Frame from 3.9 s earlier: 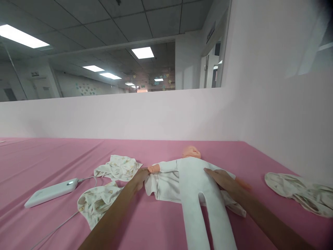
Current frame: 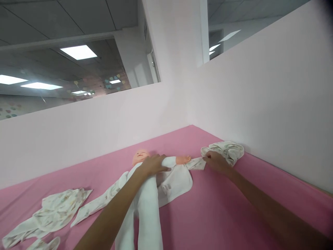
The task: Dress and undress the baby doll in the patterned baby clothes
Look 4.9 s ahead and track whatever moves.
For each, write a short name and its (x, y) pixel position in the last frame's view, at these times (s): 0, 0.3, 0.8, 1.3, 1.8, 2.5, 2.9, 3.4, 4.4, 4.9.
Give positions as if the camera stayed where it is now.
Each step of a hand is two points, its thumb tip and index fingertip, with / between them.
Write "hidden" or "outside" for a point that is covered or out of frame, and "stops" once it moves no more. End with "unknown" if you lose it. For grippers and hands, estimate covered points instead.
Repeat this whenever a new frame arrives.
baby doll with white body: (146, 189) (147, 195) (149, 194) (151, 196) (146, 194) (143, 202) (142, 207) stops
patterned long-sleeved baby shirt: (171, 183) (175, 185) (173, 188) (177, 184) (179, 182) (163, 184) (158, 185) (157, 187) (154, 191) (154, 192)
left hand: (170, 169)/(167, 162) (170, 173)/(167, 167) (174, 170)/(177, 155) (179, 162)/(178, 159) (178, 171)/(178, 169) (139, 181)/(141, 176) (122, 200)/(121, 209) (112, 194)/(109, 196) (130, 176)/(130, 179) (129, 171)/(132, 171)
right hand: (206, 158)/(208, 161) (209, 157)/(208, 159) (168, 171)/(171, 166) (180, 163)/(181, 163) (185, 162)/(185, 163) (161, 182)/(155, 167) (162, 205)/(165, 201) (165, 191)/(171, 197) (147, 168)/(147, 172) (141, 165)/(143, 170)

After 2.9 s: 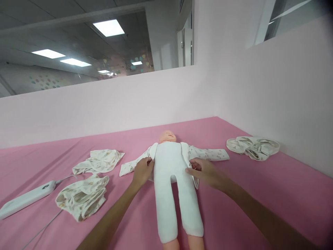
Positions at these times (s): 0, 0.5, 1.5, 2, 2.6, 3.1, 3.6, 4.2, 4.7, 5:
patterned long-sleeved baby shirt: (185, 156) (187, 156) (179, 161) stops
left hand: (153, 160)/(152, 167) (147, 153)/(145, 154) (159, 145)/(159, 147) (159, 141)/(161, 142) (162, 142)/(163, 146) (162, 144)/(165, 145) (162, 144)/(164, 147) (161, 144)/(160, 147) stops
right hand: (189, 170)/(190, 168) (194, 159)/(200, 165) (174, 142)/(173, 145) (171, 137)/(171, 142) (168, 138)/(166, 142) (166, 139)/(165, 143) (165, 143)/(163, 147) (166, 145)/(163, 142) (165, 146)/(161, 146) (166, 145)/(164, 147)

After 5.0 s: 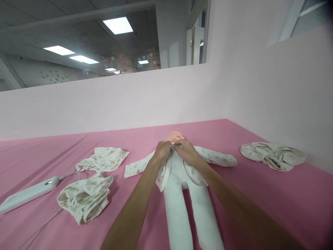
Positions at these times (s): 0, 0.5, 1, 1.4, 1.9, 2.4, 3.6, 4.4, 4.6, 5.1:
patterned long-sleeved baby shirt: (189, 167) (190, 167) (192, 165) (193, 164) (190, 167) (189, 168) (185, 165) (182, 160) stops
left hand: (170, 146)/(168, 148) (172, 146)/(170, 149) (165, 153)/(164, 156) (170, 150)/(170, 157) (171, 153)/(173, 157) (172, 152)/(170, 156) (173, 148)/(172, 154) (174, 148)/(173, 150) stops
right hand: (176, 146)/(173, 149) (176, 148)/(175, 149) (188, 153)/(190, 152) (184, 148)/(187, 150) (181, 149)/(180, 151) (183, 153)/(184, 158) (177, 148)/(173, 147) (174, 147)/(173, 147) stops

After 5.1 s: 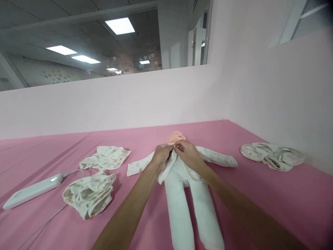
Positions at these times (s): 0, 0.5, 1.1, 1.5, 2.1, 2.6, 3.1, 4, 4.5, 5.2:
patterned long-sleeved baby shirt: (182, 160) (181, 159) (182, 149) (184, 151) (185, 149) (184, 150) stops
left hand: (176, 148)/(175, 151) (177, 146)/(176, 151) (170, 166)/(167, 166) (176, 160)/(178, 160) (182, 160)/(182, 164) (178, 163)/(180, 167) (182, 160)/(179, 169) (181, 157)/(178, 164) (180, 172)/(184, 168) (158, 167)/(171, 163)
right hand: (176, 148)/(173, 147) (177, 148)/(174, 148) (189, 167)/(187, 168) (195, 167)/(188, 168) (192, 160)/(190, 164) (190, 165)/(185, 167) (189, 165)/(183, 170) (187, 166)/(180, 157) (190, 165)/(182, 160) (192, 169)/(182, 169)

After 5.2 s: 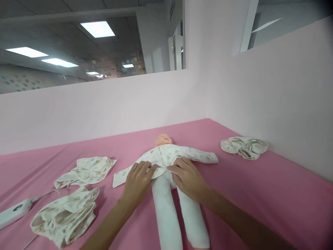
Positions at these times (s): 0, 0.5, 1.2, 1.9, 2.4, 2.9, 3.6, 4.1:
patterned long-sleeved baby shirt: (167, 156) (166, 154) (168, 152) (96, 200) stops
white baby garment with green prints: (244, 147) (244, 147) (244, 147) (228, 130) (192, 179) (107, 192) hidden hidden
left hand: (143, 175)/(157, 168) (141, 168)/(147, 163) (146, 167)/(148, 163) (156, 163)/(153, 155) (157, 169)/(146, 177) (81, 99)/(64, 113) (79, 154)/(102, 141) unknown
right hand: (177, 172)/(168, 173) (188, 157)/(184, 159) (212, 153)/(211, 152) (237, 121)/(231, 121) (200, 147)/(201, 159) (201, 136)/(215, 114) unknown

